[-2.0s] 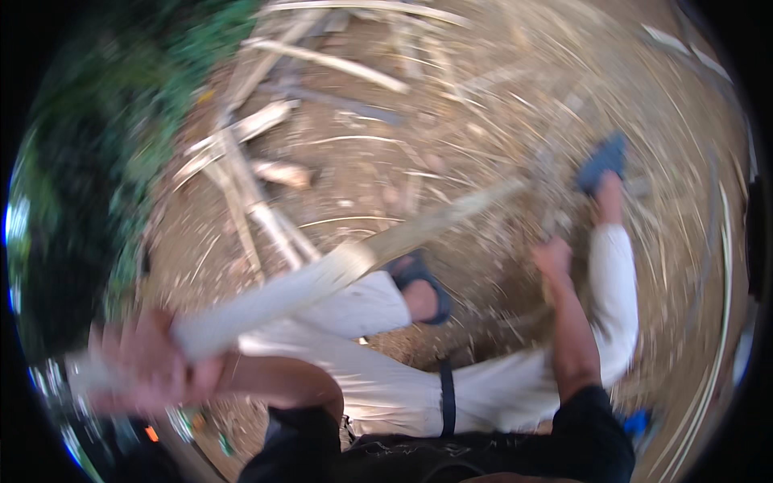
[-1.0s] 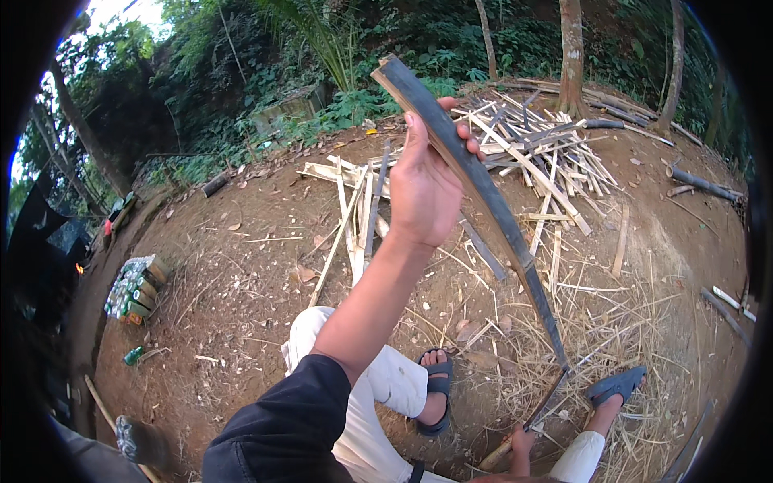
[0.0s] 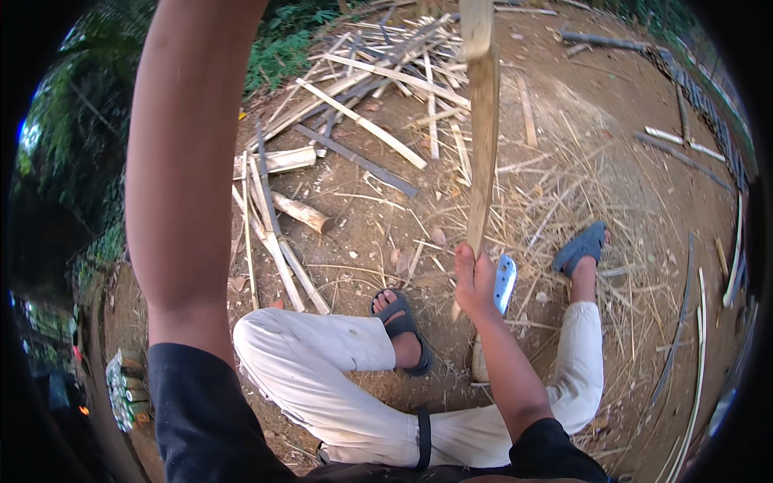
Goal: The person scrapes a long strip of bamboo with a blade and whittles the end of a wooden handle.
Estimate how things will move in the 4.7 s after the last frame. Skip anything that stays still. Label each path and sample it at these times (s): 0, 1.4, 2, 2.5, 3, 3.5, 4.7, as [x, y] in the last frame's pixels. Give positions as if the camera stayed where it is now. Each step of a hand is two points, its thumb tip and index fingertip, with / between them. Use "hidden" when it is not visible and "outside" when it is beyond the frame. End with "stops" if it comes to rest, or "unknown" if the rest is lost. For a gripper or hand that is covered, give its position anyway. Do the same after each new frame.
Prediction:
long bamboo strip: [482, 91] [495, 258] [475, 277] [477, 293] [453, 329] [448, 322] [444, 337]
cleaver with wooden handle: [500, 299] [523, 312] [443, 338] [454, 348] [520, 276] [508, 271] [491, 294]
right hand: [472, 247]/[465, 249] [510, 335]/[521, 340] [468, 366]/[478, 350] [499, 345]/[504, 332] [524, 310]/[531, 305] [525, 300]/[535, 294] [512, 311]/[518, 306]

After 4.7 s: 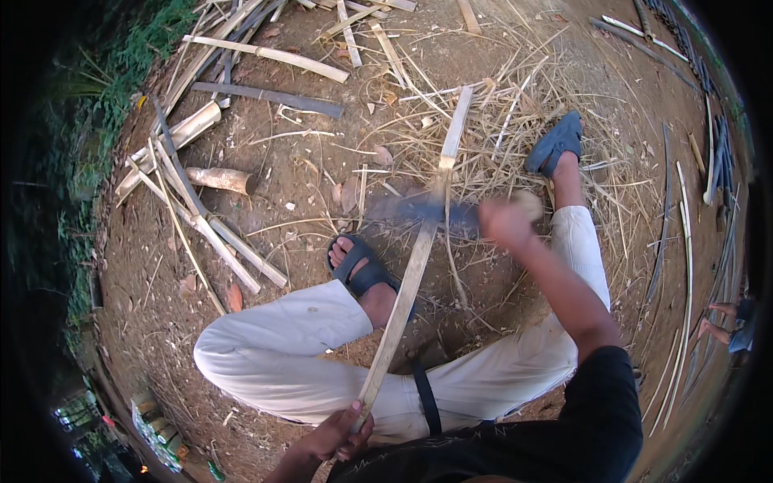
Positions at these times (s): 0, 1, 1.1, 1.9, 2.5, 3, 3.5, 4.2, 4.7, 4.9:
long bamboo strip: [408, 287] [417, 288] [418, 288] [411, 295] [408, 290] [390, 294] [381, 301] [414, 258] [412, 279] [409, 277]
cleaver with wooden handle: [449, 214] [465, 208] [476, 185] [439, 235] [454, 217] [471, 166] [488, 142] [411, 294] [439, 235] [464, 174]
left hand: [358, 395]/[369, 425] [366, 407]/[372, 429] [367, 409]/[374, 431] [354, 404]/[372, 417] [342, 413]/[361, 426] [311, 438]/[328, 441] [297, 438]/[312, 443] [352, 376]/[372, 392] [355, 398]/[373, 413] [348, 397]/[367, 411]
right hand: [480, 229]/[486, 222] [496, 218]/[501, 212] [503, 204]/[510, 197] [478, 239]/[481, 225] [488, 218]/[491, 207] [494, 185]/[499, 178] [496, 172]/[501, 172] [454, 296]/[460, 283] [483, 228]/[486, 218] [491, 194]/[498, 191]

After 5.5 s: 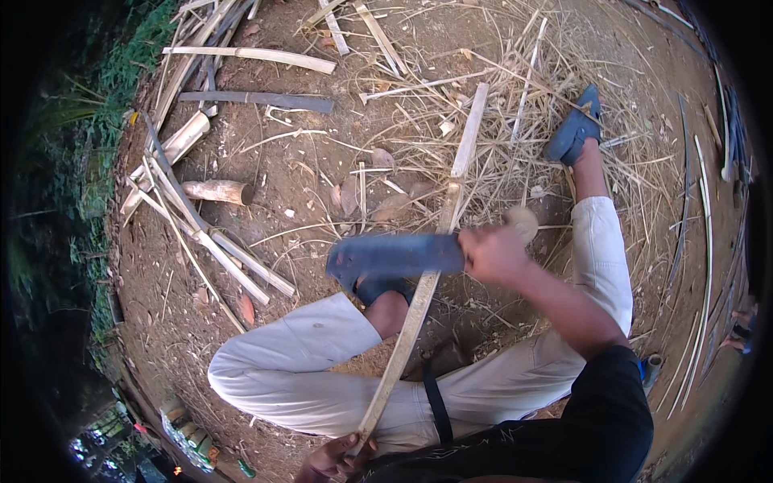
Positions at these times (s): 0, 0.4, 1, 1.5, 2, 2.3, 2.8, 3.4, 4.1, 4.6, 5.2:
long bamboo strip: [420, 302] [418, 275] [427, 294] [435, 291] [435, 302] [424, 274] [408, 299] [401, 292] [389, 285] [390, 300] [390, 306]
cleaver with wooden handle: [425, 252] [416, 326] [411, 359] [435, 322] [453, 257] [416, 316] [432, 239] [439, 167] [475, 114] [461, 121] [436, 219]
left hand: [352, 433]/[372, 448] [364, 431]/[362, 445] [431, 366]/[428, 362] [432, 369]/[428, 379] [424, 403]/[423, 413] [412, 403]/[412, 417] [381, 430]/[380, 443] [361, 438]/[364, 452] [343, 425]/[348, 441] [340, 431]/[347, 448] [346, 436]/[353, 457]
right hand: [471, 256]/[474, 240] [466, 332]/[466, 317] [457, 361]/[459, 351] [482, 320]/[482, 306] [499, 259]/[500, 249] [464, 286]/[464, 277] [471, 227]/[475, 219] [472, 180]/[479, 174] [488, 140]/[491, 142] [474, 148]/[481, 148] [474, 247]/[482, 238]

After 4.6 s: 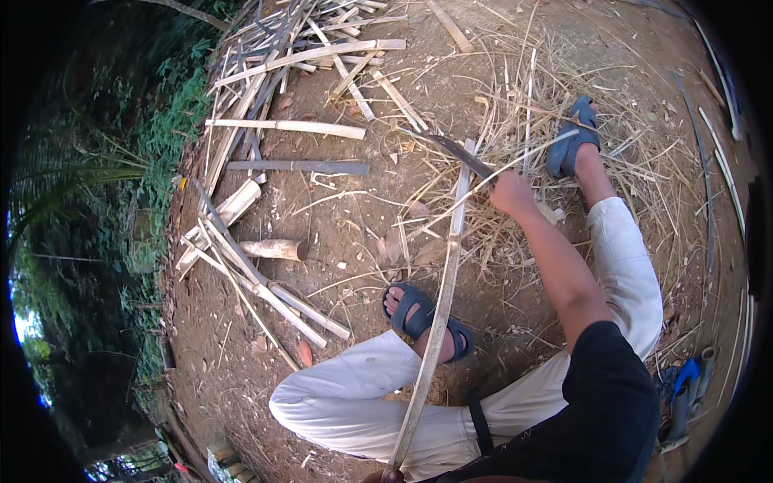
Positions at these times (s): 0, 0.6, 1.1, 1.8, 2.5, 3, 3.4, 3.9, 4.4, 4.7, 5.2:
long bamboo strip: [436, 336] [437, 340] [450, 349] [455, 346] [454, 350] [448, 349] [445, 357] [443, 346] [439, 354] stops
cleaver with wooden handle: [478, 167] [468, 257] [465, 301] [477, 252] [484, 229] [460, 263] [478, 229] [495, 178] [501, 187] [518, 211] [517, 219]
left hand: [391, 457]/[397, 474] [396, 461]/[403, 482] [409, 473]/outside [406, 472]/outside [411, 474]/outside [408, 476]/outside outside [377, 482]/outside outside [379, 447]/[364, 435] [662, 417]/[644, 403]
right hand: [493, 189]/[500, 187] [505, 277]/[511, 268] [503, 276]/[506, 271] [512, 265]/[515, 253] [512, 246]/[518, 237] [501, 249]/[503, 242] [515, 229]/[515, 217] [513, 205]/[522, 199] [519, 206]/[529, 202] [527, 234]/[538, 230] [530, 256]/[541, 233]

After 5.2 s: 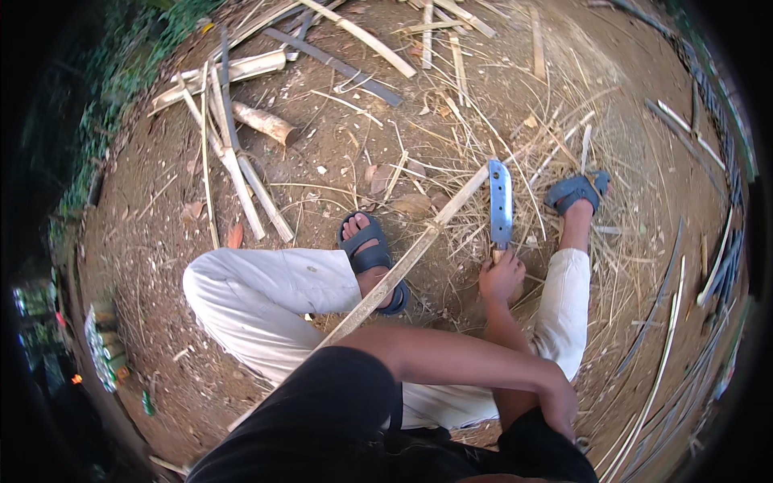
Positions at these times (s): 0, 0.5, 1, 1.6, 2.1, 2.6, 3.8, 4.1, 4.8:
cleaver with wooden handle: [500, 226] [508, 232] [501, 232] [490, 207] [510, 204] [564, 243] [573, 269] stops
left hand: [567, 448]/[548, 433] [577, 443]/[569, 436] [483, 232]/[469, 235] [495, 246]/[492, 233] [500, 294]/[497, 271] [505, 313]/[505, 273] [499, 336]/[499, 301] [497, 338]/[496, 303] [493, 329]/[497, 294]
right hand: [492, 262]/[512, 250] [495, 279]/[517, 269] [484, 283]/[502, 276] [471, 302]/[498, 282] [480, 293]/[504, 279] [536, 295]/[517, 270] [534, 283]/[525, 284] stops

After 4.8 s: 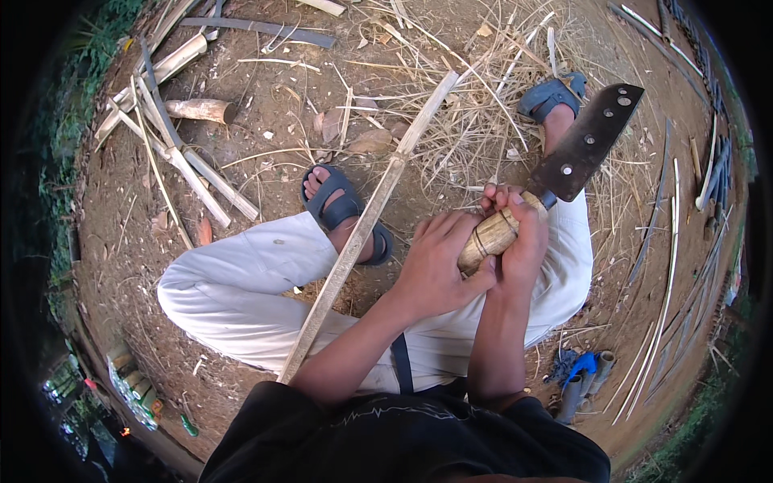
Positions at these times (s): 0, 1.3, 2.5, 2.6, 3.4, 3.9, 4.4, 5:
long bamboo strip: [351, 250] [349, 246] outside outside [352, 185] [293, 174] [391, 213] [406, 203]
cleaver with wooden handle: [563, 174] [482, 193] [437, 123] [452, 118] [471, 200] [611, 118] [383, 248] [395, 237]
left hand: [484, 263]/[479, 220] [350, 261]/[348, 285] [141, 83]/[125, 41] unknown
right hand: [517, 197]/[508, 196] [440, 270]/[451, 258] [402, 220]/[426, 201] [417, 214]/[441, 198] [467, 264]/[474, 253] [570, 164]/[589, 161] [415, 273]/[431, 255] [439, 249]/[445, 231]

